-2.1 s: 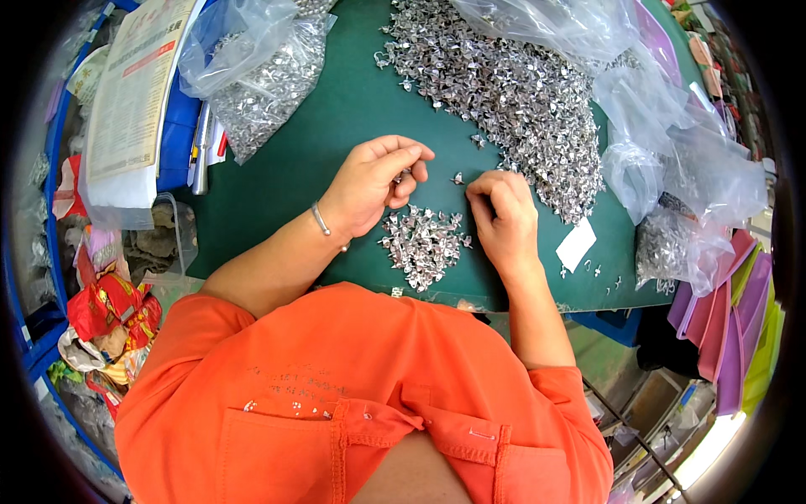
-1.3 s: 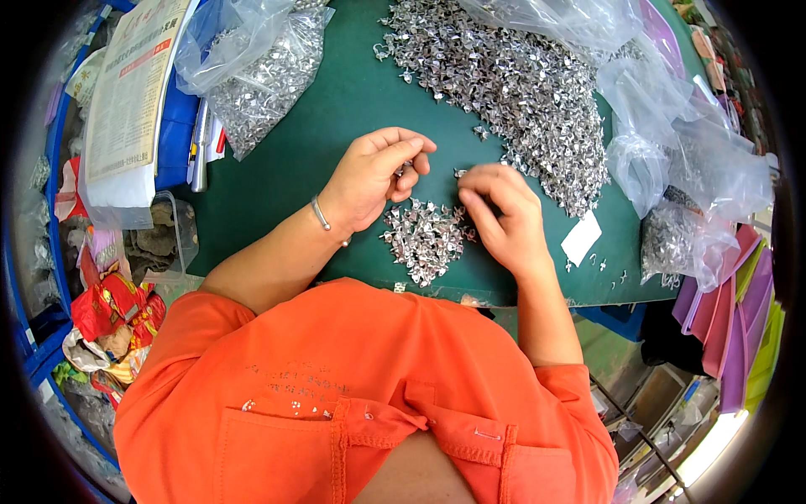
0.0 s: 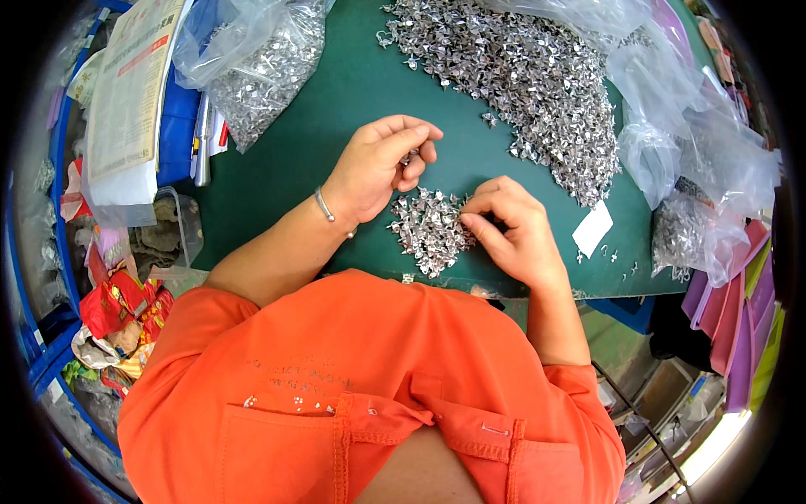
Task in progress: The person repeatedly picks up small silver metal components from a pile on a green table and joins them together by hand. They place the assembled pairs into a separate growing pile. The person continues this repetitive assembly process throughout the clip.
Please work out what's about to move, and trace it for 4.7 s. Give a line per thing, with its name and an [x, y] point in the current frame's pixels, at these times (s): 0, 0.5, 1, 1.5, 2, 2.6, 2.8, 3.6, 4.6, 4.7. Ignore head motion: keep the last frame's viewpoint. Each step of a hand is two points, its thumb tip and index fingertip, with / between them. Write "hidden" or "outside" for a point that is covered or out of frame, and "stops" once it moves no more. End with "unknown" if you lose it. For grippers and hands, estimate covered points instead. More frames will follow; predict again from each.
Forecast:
handful of small silver metal parts: [408, 157] [409, 158] [409, 158] [408, 160] [427, 164] hidden hidden [405, 159] stops
small silver metal component: hidden hidden hidden hidden [458, 178] [451, 157] [449, 156] hidden hidden hidden
right hand: [468, 220]/[472, 211] [471, 222]/[471, 214] [491, 203]/[493, 194] [470, 210]/[473, 202] [470, 187]/[473, 172] [491, 155]/[479, 119] [493, 156]/[478, 124] [482, 173]/[487, 168] [484, 142]/[485, 132] [481, 145]/[482, 136]

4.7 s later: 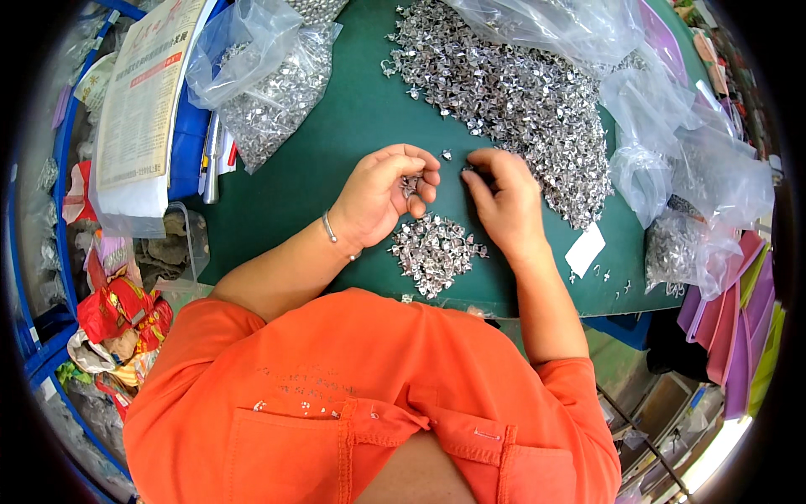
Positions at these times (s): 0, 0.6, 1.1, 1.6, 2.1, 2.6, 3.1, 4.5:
small silver metal component: [466, 169] [473, 193] [473, 193] [474, 200] hidden hidden hidden hidden
small silver metal component: [447, 155] [447, 155] [447, 155] [447, 155] [454, 170] [461, 185] [457, 232] hidden
left hand: [416, 159]/[433, 166] [417, 156]/[430, 165] [219, 1]/outside [386, 72]/[388, 59] [449, 164]/[454, 152] [451, 171]/[463, 175] [440, 227]/[453, 222] [482, 173]/[487, 172]
right hand: [477, 172]/[478, 164] [499, 190]/[495, 186] [495, 194]/[496, 189] [475, 199]/[479, 187] [513, 194]/[508, 180] [504, 196]/[501, 185] [487, 200]/[491, 188] [510, 208]/[512, 200]

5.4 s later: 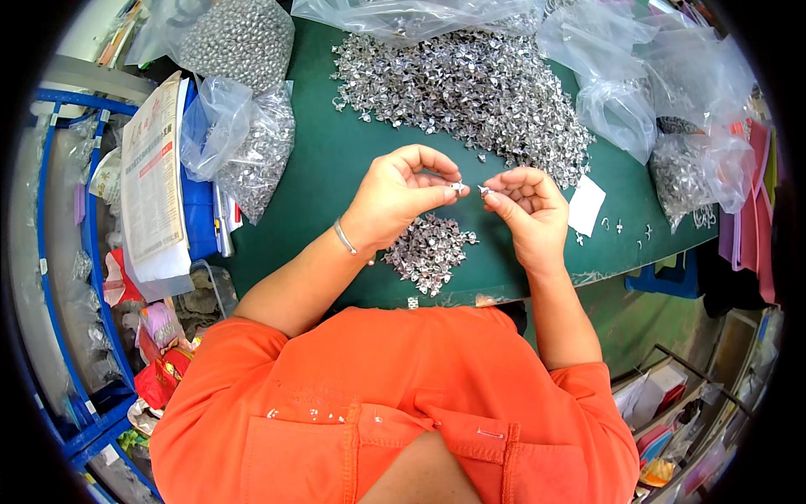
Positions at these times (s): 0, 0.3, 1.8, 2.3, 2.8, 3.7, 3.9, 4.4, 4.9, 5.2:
small silver metal component: [457, 186] [432, 222] hidden hidden hidden hidden hidden hidden hidden hidden
small silver metal component: [484, 190] [451, 222] hidden hidden hidden hidden hidden hidden hidden hidden
small silver metal component: hidden hidden hidden hidden [431, 163] [431, 163] [431, 163] [438, 170] [429, 180] [428, 201]
left hand: [453, 191]/[450, 170] [426, 221]/[430, 216] [440, 159]/[439, 149] [399, 168]/[410, 161] [408, 183]/[418, 173] [415, 207]/[421, 198] [422, 166]/[428, 150] [430, 173]/[436, 163] [419, 180]/[426, 154] [419, 207]/[425, 177]
right hand: [489, 198]/[501, 177] [461, 225]/[466, 210] [466, 198]/[459, 186] [454, 165]/[431, 140] [456, 193]/[438, 183] [452, 187]/[446, 172] [455, 193]/[453, 181] [467, 203]/[468, 194] [473, 177]/[455, 162] [488, 172]/[479, 162]

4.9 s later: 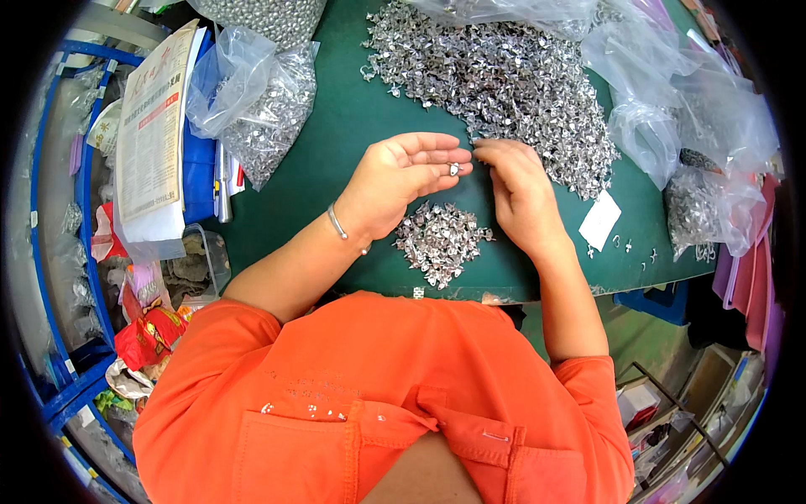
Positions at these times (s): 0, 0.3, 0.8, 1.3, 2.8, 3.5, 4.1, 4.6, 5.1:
small silver metal component: [453, 169] [451, 191] hidden hidden hidden hidden hidden hidden hidden
left hand: [445, 168]/[454, 142] [441, 197]/[452, 165] [468, 169]/[471, 164] [441, 161]/[447, 152] [457, 158]/[466, 144] [453, 171]/[454, 162] [437, 162]/[445, 150] [447, 174]/[452, 167] [449, 181]/[457, 169]
right hand: [498, 173]/[484, 155] [513, 171]/[507, 159] [499, 188]/[503, 177] [494, 197]/[499, 187] [491, 169]/[487, 151] [477, 181]/[478, 170] [501, 175]/[503, 164] [483, 181]/[484, 172] [483, 190]/[482, 179]

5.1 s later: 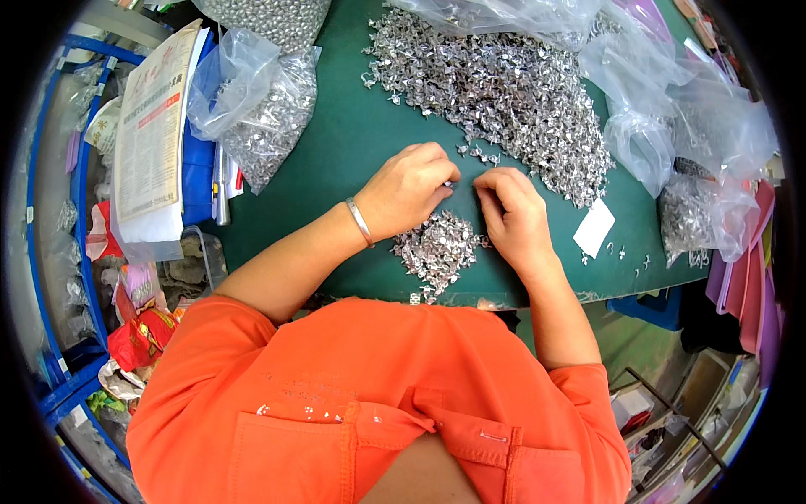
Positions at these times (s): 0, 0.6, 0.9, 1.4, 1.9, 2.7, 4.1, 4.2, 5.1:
small silver metal component: [448, 184] [444, 179] [442, 210] hidden hidden hidden hidden hidden hidden
left hand: [446, 187]/[453, 175] [431, 165]/[446, 169] [435, 200]/[443, 197] [427, 220]/[430, 219] [451, 171]/[455, 163] [426, 234]/[424, 223] [429, 161]/[429, 144] [427, 166]/[429, 154] [445, 163]/[449, 160]
right hand: [478, 196]/[478, 186] [481, 186]/[478, 175] [488, 190]/[485, 186] [486, 202]/[490, 195] [476, 183]/[473, 174] [470, 197]/[464, 184] [466, 167]/[467, 160] [476, 163]/[478, 157] [501, 177]/[504, 169]

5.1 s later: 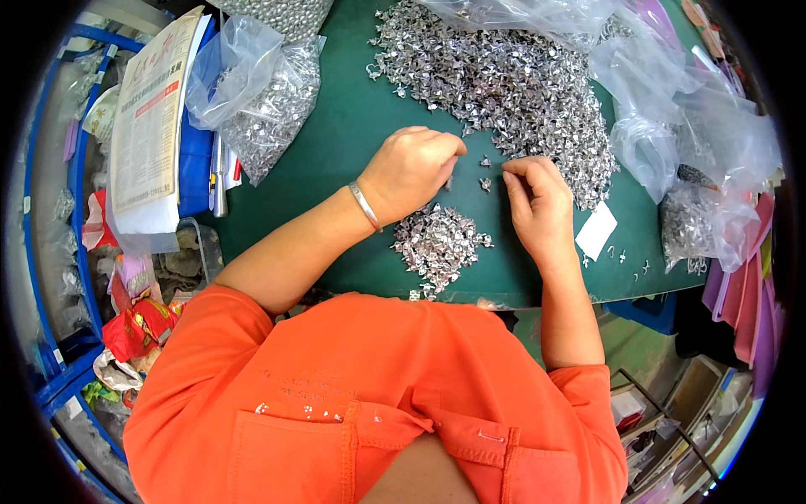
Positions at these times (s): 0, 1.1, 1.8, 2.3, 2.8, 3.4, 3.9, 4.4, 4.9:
left hand: [450, 160]/[454, 157] [430, 159]/[435, 154] [214, 47]/[217, 36] [426, 177]/[430, 168] [442, 182]/[444, 174] [426, 157]/[427, 147] [423, 197]/[421, 191] [426, 157]/[433, 149] [433, 138]/[464, 107]
right hand: [506, 176]/[509, 169] [486, 194]/[489, 186] [499, 162]/[496, 154] [512, 172]/[509, 166] [471, 182]/[470, 175] [473, 193]/[478, 182] [441, 164]/[439, 154] [465, 207]/[442, 196] [483, 163]/[465, 127]

